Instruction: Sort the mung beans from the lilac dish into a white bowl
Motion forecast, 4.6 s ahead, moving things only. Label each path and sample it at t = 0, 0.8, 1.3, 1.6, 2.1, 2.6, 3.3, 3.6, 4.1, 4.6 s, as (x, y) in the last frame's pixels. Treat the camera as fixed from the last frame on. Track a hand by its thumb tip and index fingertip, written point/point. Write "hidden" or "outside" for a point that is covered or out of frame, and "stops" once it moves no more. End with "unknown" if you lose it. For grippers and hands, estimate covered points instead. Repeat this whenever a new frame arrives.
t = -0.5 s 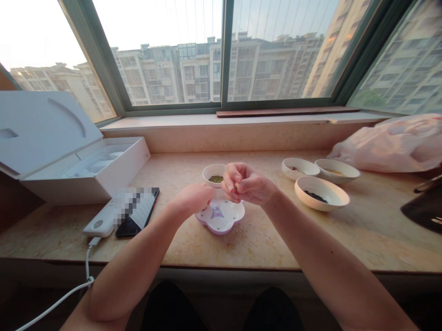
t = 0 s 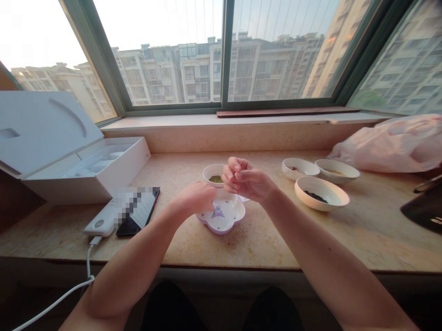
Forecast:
left hand: (209, 205)/(208, 210) (226, 191)/(223, 189) (216, 183)/(210, 180) (216, 182)/(211, 179) (214, 180)/(211, 177) (220, 172)/(218, 169) (211, 183)/(212, 184) (205, 203)/(207, 203) (203, 209)/(203, 211) (208, 203)/(206, 206)
right hand: (231, 177)/(238, 173) (222, 175)/(218, 173) (210, 196)/(209, 199) (210, 208)/(207, 209) (212, 207)/(213, 210) (216, 205)/(211, 207) (210, 193)/(213, 189) (220, 187)/(224, 181) (223, 171)/(235, 172) (223, 171)/(235, 173)

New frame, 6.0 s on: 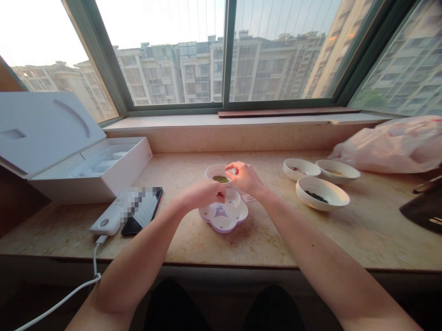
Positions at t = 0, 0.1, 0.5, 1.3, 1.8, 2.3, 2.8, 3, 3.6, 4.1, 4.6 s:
white bowl of mung beans: (219, 176) (219, 176) (219, 176) (219, 176) (219, 176) (225, 177) (230, 174) (237, 173) (309, 167) (381, 185) (367, 195)
left hand: (221, 201)/(222, 205) (228, 195)/(228, 199) (226, 182)/(223, 184) (226, 178)/(224, 181) (222, 171)/(221, 175) (213, 175)/(207, 166) (216, 178)/(216, 172) (222, 178)/(220, 169) (270, 173)/(269, 160) (320, 171)/(306, 161) (295, 183)/(286, 170)
right hand: (228, 173)/(225, 171) (228, 173)/(226, 171) (229, 173)/(226, 172) (231, 168)/(229, 168) (237, 190)/(239, 198) (235, 192)/(238, 201) (243, 172)/(246, 169) (241, 168)/(245, 165) (305, 169)/(304, 163) (385, 195)/(371, 181) (374, 202)/(372, 194)

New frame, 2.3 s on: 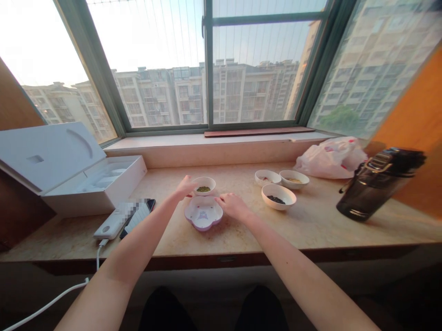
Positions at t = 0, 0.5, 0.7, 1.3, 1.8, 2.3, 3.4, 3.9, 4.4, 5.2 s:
white bowl of mung beans: (203, 187) (207, 185) (212, 183) (254, 178) (310, 189) (310, 198) (304, 195) (301, 193) (306, 194) (306, 194)
lilac flower-shaped dish: (204, 213) (204, 213) (204, 213) (204, 213) (204, 213) (204, 213) (204, 213) (204, 213) (204, 213) (218, 200)
left hand: (199, 186)/(195, 178) (201, 189)/(202, 184) (206, 188)/(205, 181) (240, 183)/(241, 172) (277, 179)/(270, 172) (264, 190)/(258, 180) (264, 189)/(258, 179) (263, 185)/(258, 178) (238, 206)/(234, 191) (214, 200)/(206, 190)
right hand: (216, 200)/(219, 207) (222, 183)/(226, 180) (221, 180)/(225, 177) (263, 179)/(266, 174) (320, 196)/(314, 186) (319, 202)/(319, 197) (302, 179)/(301, 179) (299, 178)/(298, 181) (241, 210)/(235, 197) (221, 213)/(220, 188)

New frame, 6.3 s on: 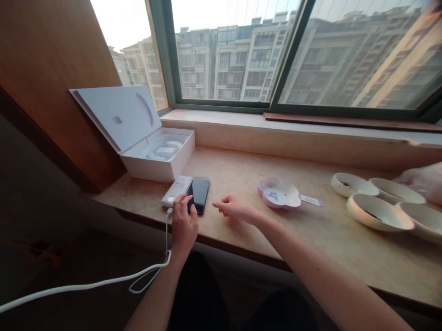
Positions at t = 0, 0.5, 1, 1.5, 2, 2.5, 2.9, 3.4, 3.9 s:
right hand: (212, 203)/(222, 213) (192, 209)/(203, 210) (191, 210)/(203, 211) (201, 198)/(215, 204) (197, 204)/(212, 206) stops

